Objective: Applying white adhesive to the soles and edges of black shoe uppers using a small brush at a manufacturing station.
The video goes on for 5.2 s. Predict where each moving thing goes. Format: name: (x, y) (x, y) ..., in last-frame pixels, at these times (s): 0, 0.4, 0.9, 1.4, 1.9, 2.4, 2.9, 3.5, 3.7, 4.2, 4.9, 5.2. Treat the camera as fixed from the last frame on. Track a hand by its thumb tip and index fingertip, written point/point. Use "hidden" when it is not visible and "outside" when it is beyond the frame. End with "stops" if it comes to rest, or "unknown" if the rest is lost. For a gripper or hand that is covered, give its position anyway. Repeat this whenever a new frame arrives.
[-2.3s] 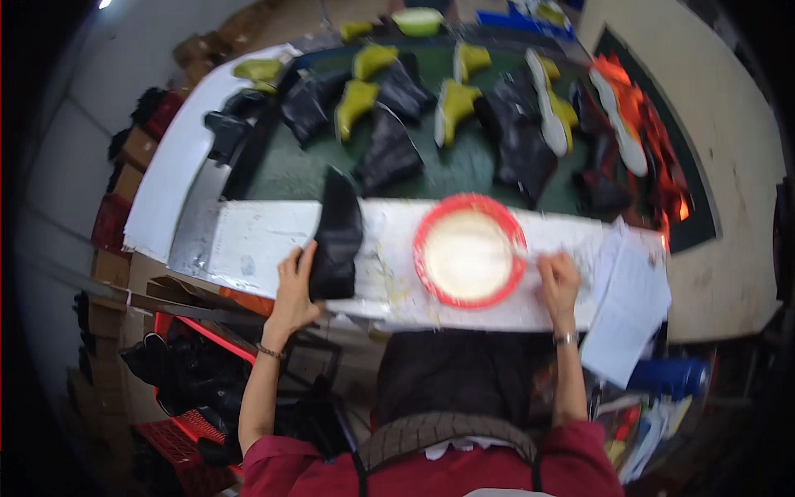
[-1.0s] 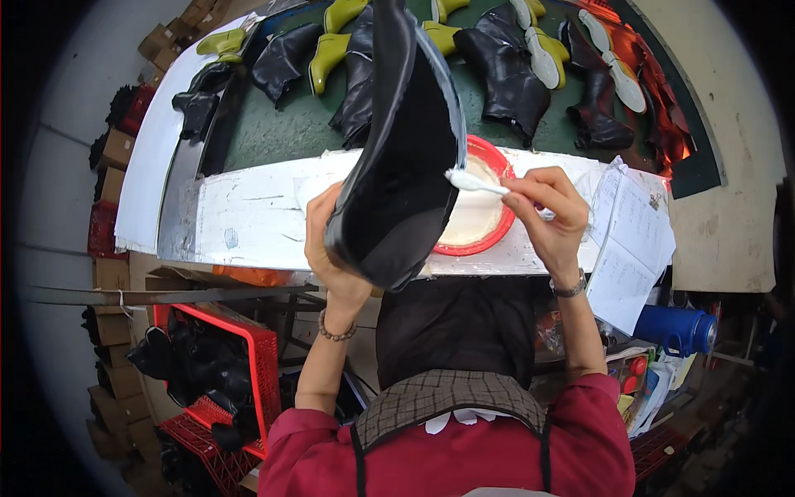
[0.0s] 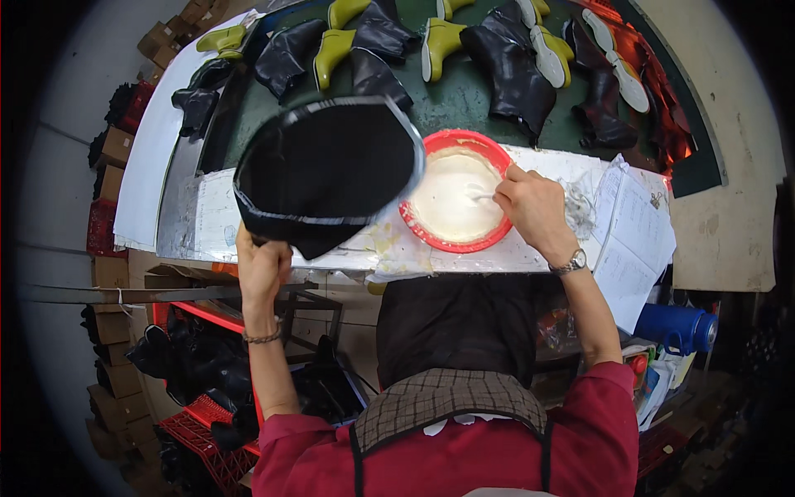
small white and purple glue brush: (489, 198) (453, 165) (466, 178) (449, 179) (440, 130) (501, 198) (510, 201) (534, 188) (506, 198) (512, 209) (482, 199) (508, 189)
black leather boot upper: (327, 174) (362, 230) (380, 247) (419, 267) (386, 226) (227, 131) (274, 109) (286, 108) stops
black leather boot upper: hidden hidden hidden hidden hidden hidden hidden hidden hidden (200, 354) (294, 197) (306, 198)
left hand: (281, 243)/(274, 211) (296, 275)/(292, 239) (304, 288)/(307, 242) (327, 299)/(350, 249) (322, 295)/(329, 250) (252, 152)/(228, 143) (311, 138)/(265, 140) (202, 304)/(172, 313) (231, 367)/(235, 385) (170, 357)/(159, 365) (348, 199)/(349, 159) (339, 204)/(305, 149)
right hand: (501, 193)/(504, 190) (484, 173)/(483, 156) (489, 183)/(486, 170) (479, 174)/(472, 163) (467, 129)/(461, 122) (528, 177)/(520, 187) (534, 179)/(526, 193) (552, 178)/(550, 193) (533, 181)/(530, 198) (539, 185)/(525, 195) (497, 198)/(495, 192) (526, 198)/(529, 187)

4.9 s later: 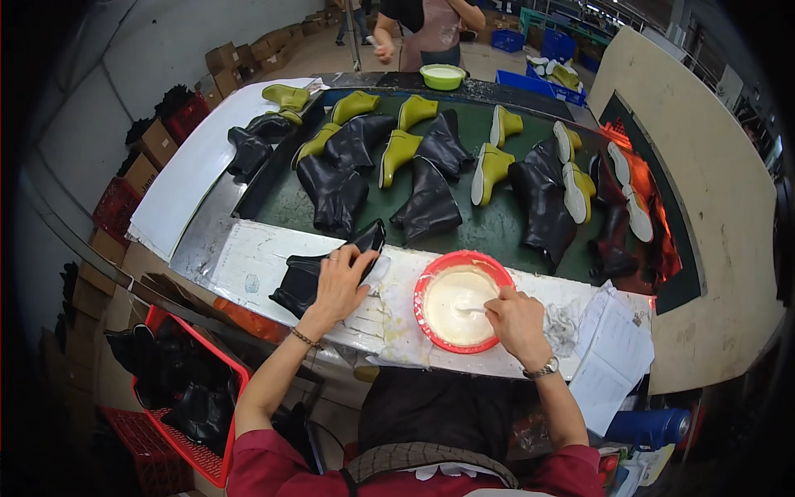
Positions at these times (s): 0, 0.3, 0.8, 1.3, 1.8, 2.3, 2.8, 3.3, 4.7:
small white and purple glue brush: (479, 309) (503, 304) (506, 298) (470, 298) (451, 287) (477, 307) (507, 304) (515, 301) (462, 306)
black leather boot upper: (320, 271) (329, 275) (364, 319) (386, 325) (374, 347) (342, 277) (346, 269) (352, 264) (408, 250)
left hand: (365, 287)/(376, 254) (355, 288)/(339, 233) (370, 303)/(370, 294) (385, 302)/(385, 295) (386, 338)/(389, 326) (351, 258)/(319, 222) (337, 333)/(333, 269) (342, 332)/(328, 270) (372, 321)/(377, 258)
right hand: (491, 311)/(491, 305) (516, 313)/(520, 304) (518, 306)/(520, 297) (484, 305)/(488, 295) (472, 290)/(470, 280) (489, 304)/(491, 299) (517, 312)/(521, 308) (524, 314)/(526, 310) (480, 314)/(481, 300)

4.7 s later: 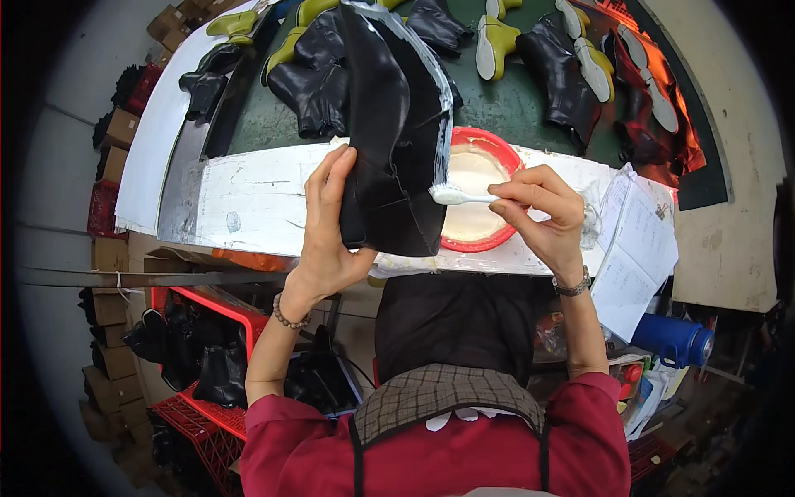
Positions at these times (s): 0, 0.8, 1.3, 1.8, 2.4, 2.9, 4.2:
small white and purple glue brush: (472, 198) (491, 185) (494, 199) (461, 199) (552, 141) (560, 181) (553, 190)
black leather boot upper: (394, 137) (338, 194) (340, 221) (437, 271) (332, 169) (238, 58) (275, 50)
black leather boot upper: (320, 42) (320, 42) (320, 42) (320, 42) (320, 42) (320, 42) (344, 28)
left hand: (366, 232)/(354, 153) (306, 265)/(316, 235) (320, 295)/(332, 223) (351, 307)/(391, 260) (290, 231)/(317, 210) (239, 70)/(239, 75) (358, 67)/(334, 35)
right hand: (495, 205)/(495, 189) (511, 187)/(514, 182) (513, 202)/(513, 188) (493, 196)/(488, 178) (554, 155)/(547, 151) (559, 197)/(556, 195) (550, 207)/(549, 202)

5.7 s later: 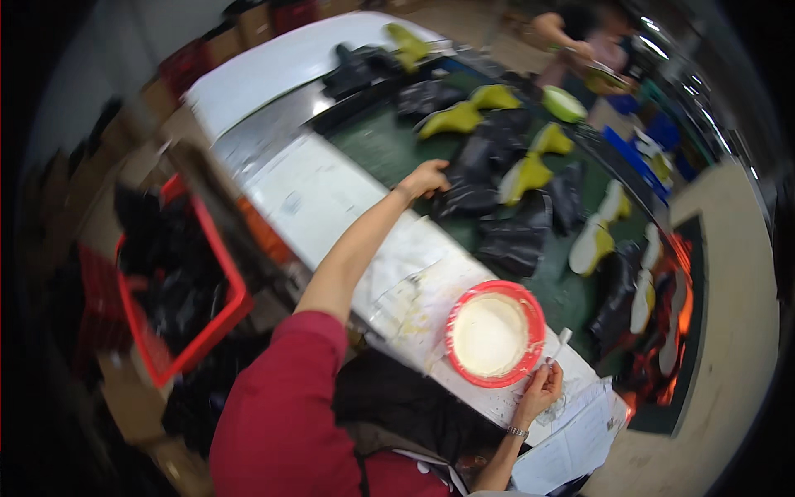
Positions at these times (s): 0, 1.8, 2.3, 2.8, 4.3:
small white and purple glue brush: (555, 353) (523, 340) (533, 378) (500, 340) (541, 359)
black leather boot upper: hidden (395, 259) (381, 275) (400, 348) (420, 235)
left hand: (450, 187)/(448, 165) (432, 246)/(410, 182) (406, 227)/(413, 198) (450, 343)/(449, 331) (369, 272)/(396, 231)
right hand: (541, 366)/(542, 360) (532, 357)/(537, 350) (539, 394)/(543, 389) (511, 352)/(519, 341) (544, 373)/(549, 369)

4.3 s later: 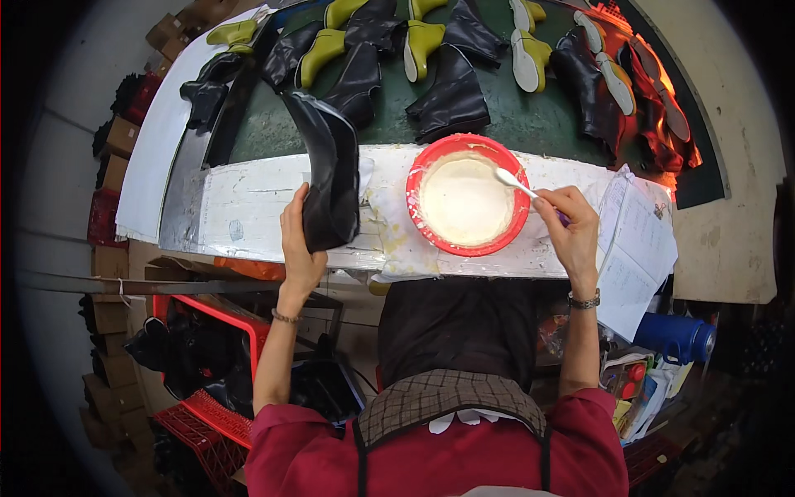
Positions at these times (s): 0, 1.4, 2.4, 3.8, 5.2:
small white and purple glue brush: (525, 190) (452, 239) (467, 192) (419, 182) (513, 208)
black leather boot upper: (328, 171) (387, 143) (353, 218) (429, 277) (302, 96)
left hand: (318, 236)/(304, 187) (379, 195)/(343, 153) (302, 246)/(307, 208) (369, 290)/(390, 263) (306, 127)/(288, 114)
right hand: (540, 201)/(541, 193) (479, 249)/(479, 234) (490, 199)/(489, 186) (454, 186)/(450, 173) (552, 195)/(549, 184)

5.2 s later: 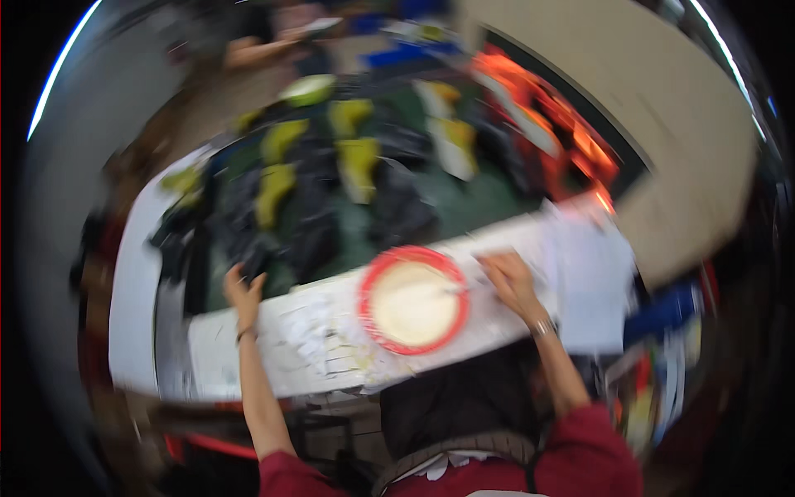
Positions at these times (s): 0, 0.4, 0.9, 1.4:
small white and purple glue brush: (465, 286) (437, 263) stops
black leather boot upper: (248, 246) (226, 249) hidden hidden
folded white paper: hidden (683, 377) (666, 369) (671, 372)
left hand: (260, 275)/(241, 266) (231, 283)/(227, 283) (235, 282)/(227, 284) (227, 284)/(226, 286)
right hand: (486, 269)/(480, 260) (617, 323)/(617, 312) (672, 380)/(670, 380) (665, 382)/(668, 376)

